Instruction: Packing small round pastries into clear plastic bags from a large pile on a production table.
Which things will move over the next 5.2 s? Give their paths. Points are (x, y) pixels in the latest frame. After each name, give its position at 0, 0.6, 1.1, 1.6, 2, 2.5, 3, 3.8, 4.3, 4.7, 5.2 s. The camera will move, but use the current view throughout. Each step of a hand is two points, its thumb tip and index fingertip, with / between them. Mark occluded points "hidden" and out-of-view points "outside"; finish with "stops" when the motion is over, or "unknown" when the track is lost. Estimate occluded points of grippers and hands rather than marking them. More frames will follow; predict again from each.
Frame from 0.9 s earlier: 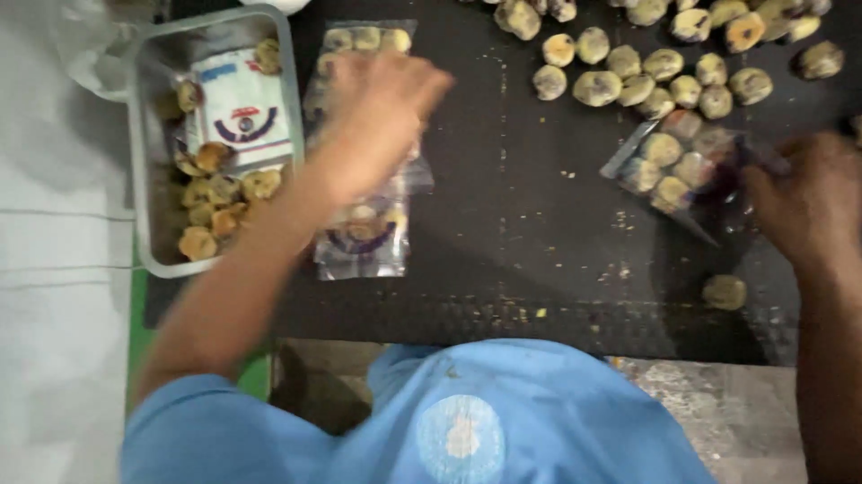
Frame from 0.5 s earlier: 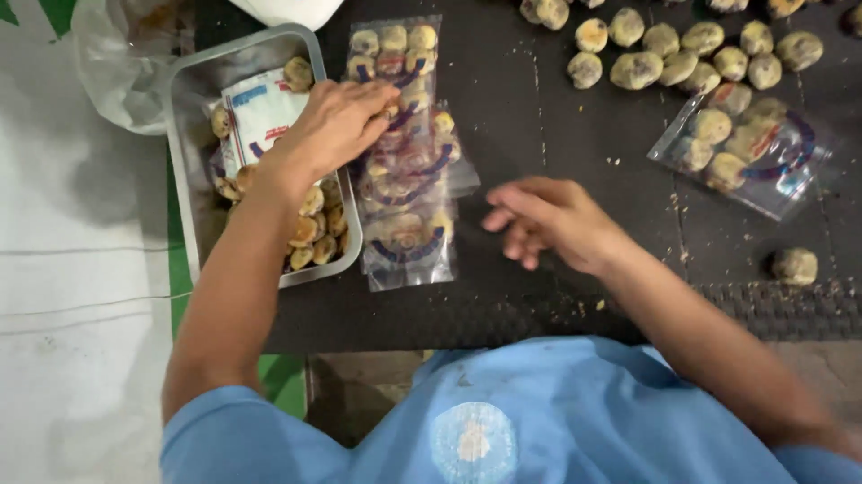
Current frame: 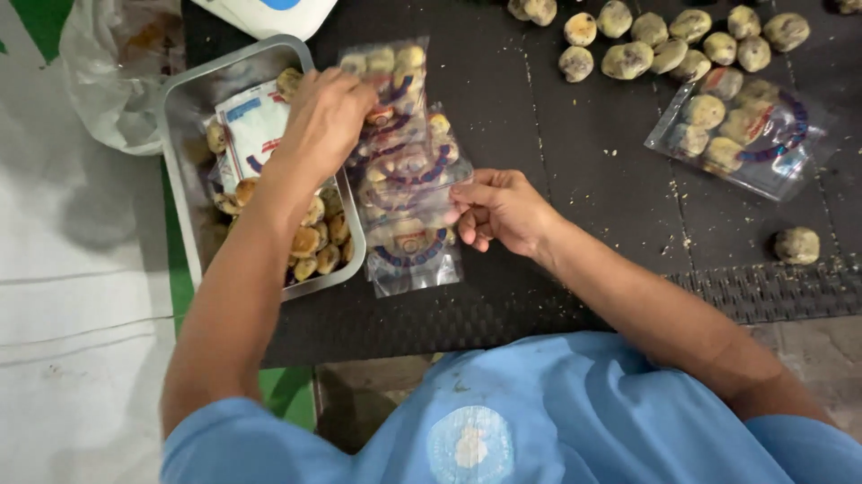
bunch of clear bags of pastries: (387, 101) (387, 101) (400, 112) (398, 111) (402, 105) (636, 71) outside outside outside hidden hidden
bunch of clear bags of pastries: (409, 235) (409, 235) (409, 235) (409, 235) (409, 235) (409, 235) (409, 235) (409, 235) (409, 235) (427, 173) (423, 173)
left hand: (367, 106)/(368, 110) (387, 140)/(387, 128) (399, 132)/(393, 139) (389, 147)/(383, 155) (405, 154)/(391, 129) (556, 109)/(549, 101) outside (569, 235)/(589, 222) (603, 166)/(634, 140) (417, 153)/(417, 130) (406, 168)/(405, 171)
right hand: (451, 190)/(463, 200) (445, 182)/(451, 192) (438, 176)/(444, 181) (435, 148)/(427, 122) (430, 119)/(427, 126) (569, 89)/(533, 106) outside/(861, 129) outside (830, 52)/(848, 50) (646, 200)/(644, 205) (448, 228)/(455, 245)

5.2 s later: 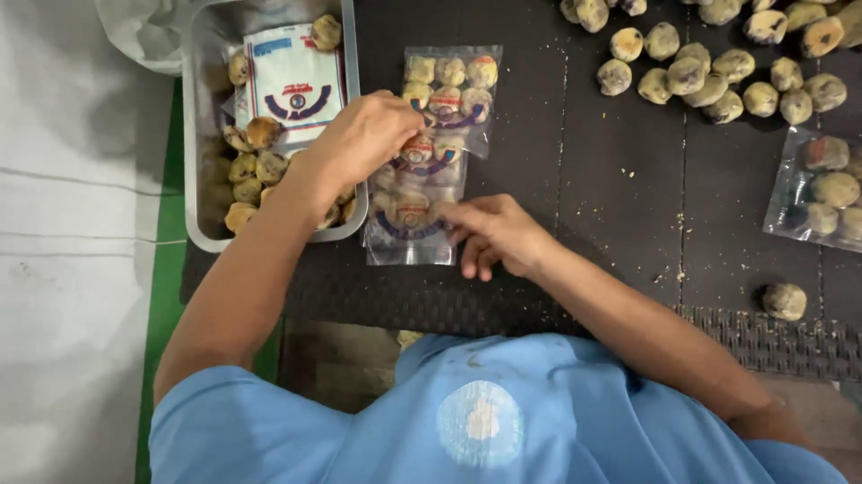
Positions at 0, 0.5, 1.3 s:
left hand: (415, 139)/(414, 142) (404, 163)/(405, 157) (400, 179)/(396, 177)
right hand: (444, 206)/(447, 226) (452, 203)/(441, 219) (421, 168)/(409, 202)

